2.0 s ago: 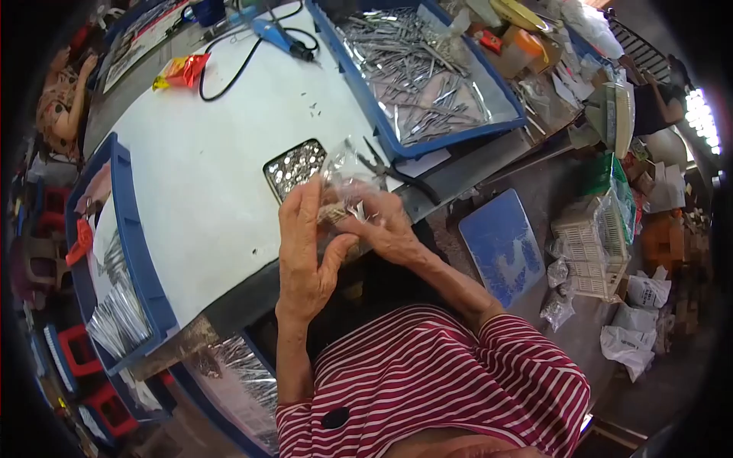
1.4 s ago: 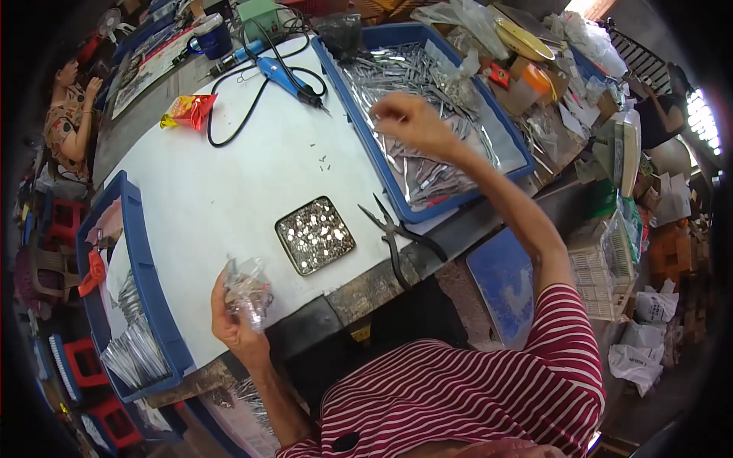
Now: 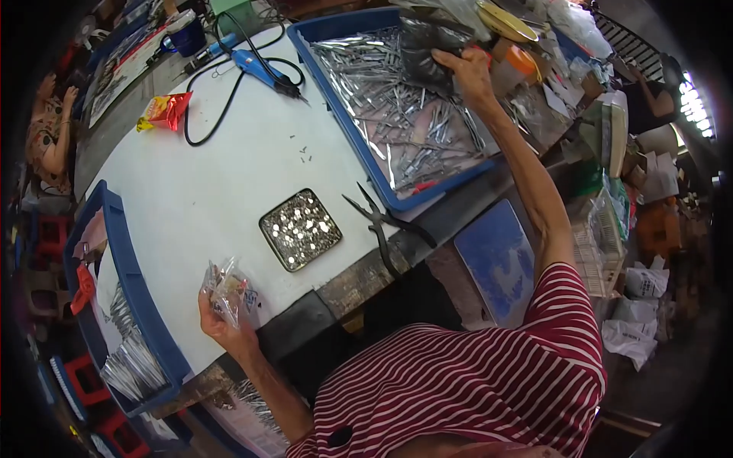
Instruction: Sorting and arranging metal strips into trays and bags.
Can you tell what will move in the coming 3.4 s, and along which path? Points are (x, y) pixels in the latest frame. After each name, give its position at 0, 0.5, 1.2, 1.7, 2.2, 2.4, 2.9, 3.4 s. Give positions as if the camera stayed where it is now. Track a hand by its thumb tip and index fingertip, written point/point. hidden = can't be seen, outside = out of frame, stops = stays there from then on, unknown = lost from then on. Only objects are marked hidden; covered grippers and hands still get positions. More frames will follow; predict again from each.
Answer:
small clear bag of parts: (230, 292) (247, 273) (252, 265) (277, 274) (260, 292) (258, 310) (260, 312) (261, 322)
dark plastic bag: (429, 53) (444, 91) (204, 452) (210, 408) (217, 406) stops
left hand: (229, 291)/(210, 273) (247, 286)/(231, 265) (260, 283)/(245, 265) (268, 284)/(255, 267) (258, 306)/(241, 289) (256, 316)/(237, 300) (263, 316)/(238, 297) (259, 319)/(245, 304)
right hand: (437, 58)/(440, 66) (468, 77)/(471, 70) (203, 450)/(203, 442) (226, 405)/(227, 403) outside (288, 392)/(265, 388) (374, 66)/(379, 54) (348, 46)/(361, 35)

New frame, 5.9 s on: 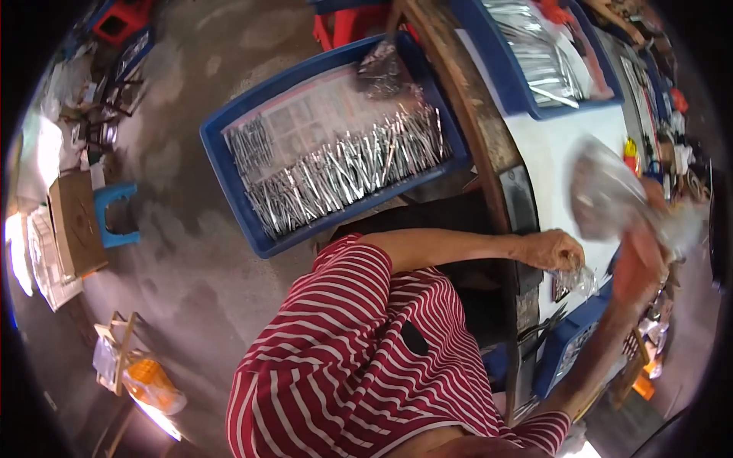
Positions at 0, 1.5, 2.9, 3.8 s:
small clear bag of parts: (576, 278) (576, 277) (546, 240) (550, 246)
crumpled translucent bag of parts: (613, 195) (393, 79) stops
left hand: (570, 275)/(580, 271) (563, 265)/(573, 259) (550, 246)/(554, 223) (554, 251)/(560, 229)
right hand: (632, 232)/(639, 207) (448, 149)/(451, 122) (607, 303)/(610, 302) (581, 323)/(590, 319)

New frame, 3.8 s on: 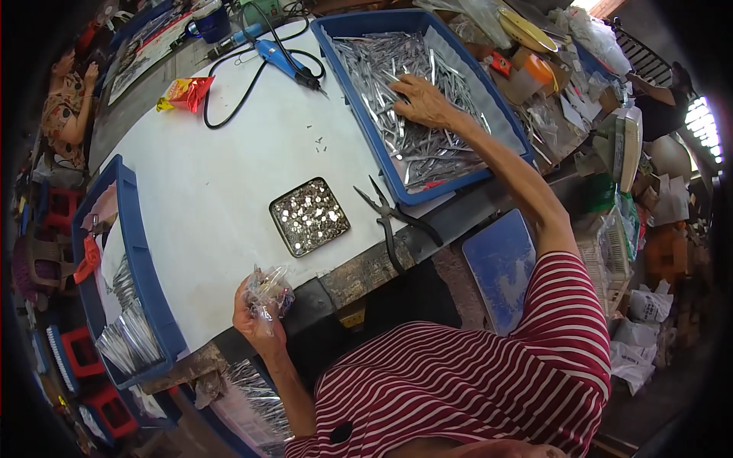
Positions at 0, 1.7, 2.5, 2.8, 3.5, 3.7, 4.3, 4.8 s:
small clear bag of parts: (268, 294) (276, 293) (277, 288) (275, 290) (276, 292) (273, 292) (270, 292) (281, 284)
bunch of metal strips: hidden hidden hidden hidden (435, 105) (434, 105) (437, 98) (416, 34)
left hand: (268, 300)/(250, 274) (277, 299)/(259, 274) (273, 296)/(261, 273) (273, 298)/(262, 275) (274, 295)/(263, 273) (270, 297)/(256, 275) (274, 300)/(253, 274) (278, 292)/(267, 269)
right hand: (399, 106)/(394, 87) (384, 109)/(419, 97) (402, 107)/(427, 86) (416, 110)/(426, 83) (426, 106)/(429, 87) (426, 105)/(429, 84) (429, 92)/(428, 78) (420, 45)/(406, 25)

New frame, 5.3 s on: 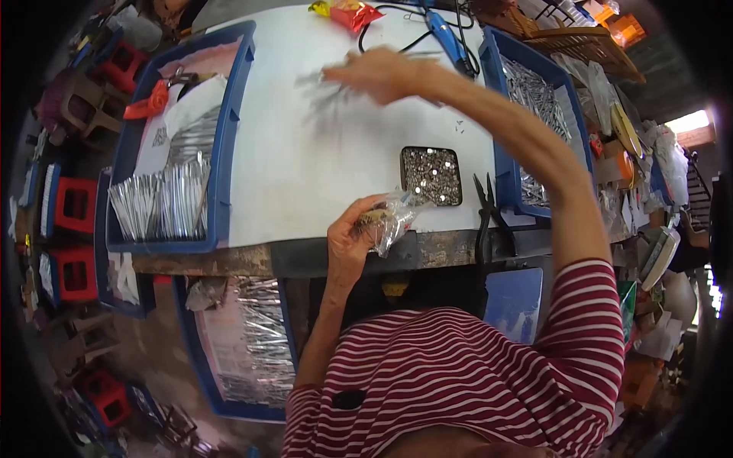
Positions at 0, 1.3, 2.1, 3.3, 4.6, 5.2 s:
small clear bag of parts: (389, 219) (373, 227) (366, 231) (369, 224) stops
bunch of metal strips: (355, 82) (346, 125) stops
left hand: (382, 223)/(382, 198) (377, 230)/(365, 201) (374, 230)/(358, 206) (372, 226)/(360, 198) stops
right hand: (368, 87)/(327, 76) (501, 47)/(497, 39) (482, 61)/(488, 55) (507, 90)/(514, 81) (511, 148)/(519, 120) (522, 195)/(524, 136)

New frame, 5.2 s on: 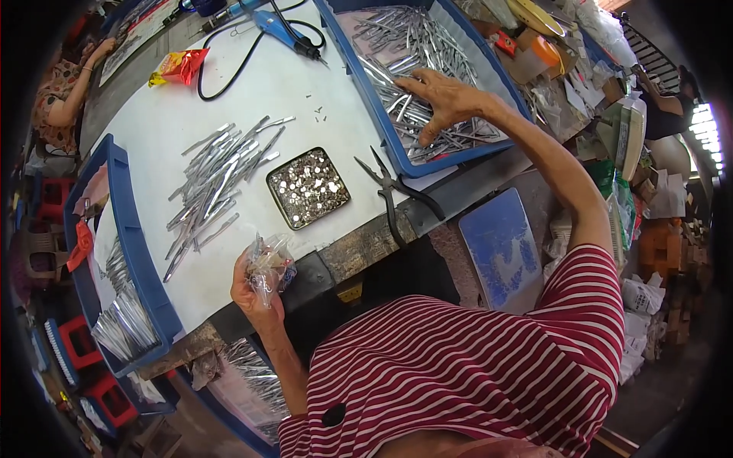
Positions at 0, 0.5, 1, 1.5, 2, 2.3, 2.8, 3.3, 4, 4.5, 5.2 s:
small clear bag of parts: (269, 266) (269, 266) (271, 264) (270, 265) (271, 264) (273, 266) (274, 264) (281, 260) (285, 256) (287, 251) (278, 259)
bunch of metal strips: hidden hidden hidden (419, 105) (414, 92) (414, 79) (415, 84) (426, 60) outside (194, 128) (183, 195)
left hand: (269, 271)/(252, 245) (270, 272)/(253, 245) (271, 272)/(251, 245) (269, 270)/(252, 244) (272, 272)/(254, 246) (270, 271)/(256, 246) (270, 269)/(255, 245) (278, 267)/(264, 242) (280, 264)/(269, 240) (284, 264)/(274, 240) (277, 264)/(262, 240)
right hand: (429, 145)/(402, 80) (430, 143)/(404, 84) (425, 136)/(398, 85) (419, 124)/(400, 80) (416, 109)/(399, 76) (414, 96)/(397, 68) (416, 92)/(408, 78) (435, 68)/(428, 59) (413, 0)/outside (197, 128)/(188, 127) (185, 198)/(182, 186)

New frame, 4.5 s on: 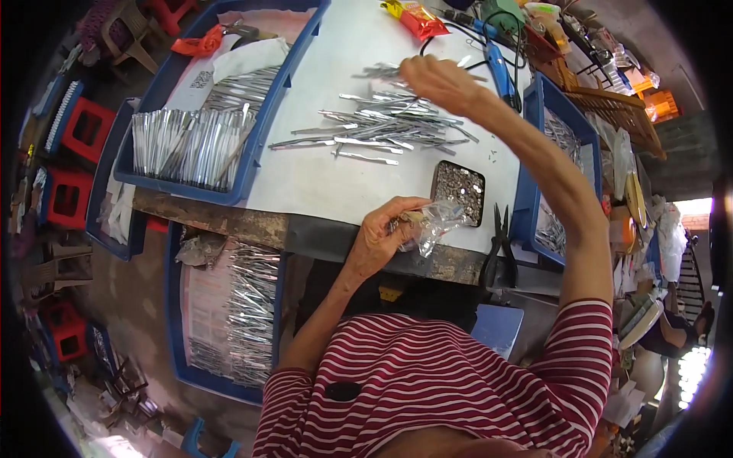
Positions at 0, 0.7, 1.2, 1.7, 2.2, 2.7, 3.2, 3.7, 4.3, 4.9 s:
small clear bag of parts: (431, 223) (406, 222) (403, 223) (399, 223) (403, 227) (403, 226) (400, 227) (397, 224) (412, 224) (433, 223)
bunch of metal strips: (412, 73) (349, 104) (358, 98) stops
bunch of metal strips: hidden hidden hidden hidden (560, 175) (558, 173) (564, 175) (571, 179) (582, 176) (598, 114)
left hand: (419, 230)/(427, 207) (404, 225)/(404, 198) (405, 226)/(400, 195) (403, 229)/(397, 198) (406, 230)/(400, 201) (406, 228)/(399, 199) (402, 228)/(395, 200) (398, 226)/(390, 197) (397, 228)/(405, 203) (422, 226)/(432, 204)
right hand: (421, 77)/(417, 69) (357, 108)/(360, 98) (575, 168)/(583, 162) (553, 164)/(572, 168) (552, 164)/(570, 168) (553, 161)/(573, 168) (565, 167)/(575, 169) (568, 169)/(579, 164) (576, 176)/(582, 168) (598, 128)/(598, 134)

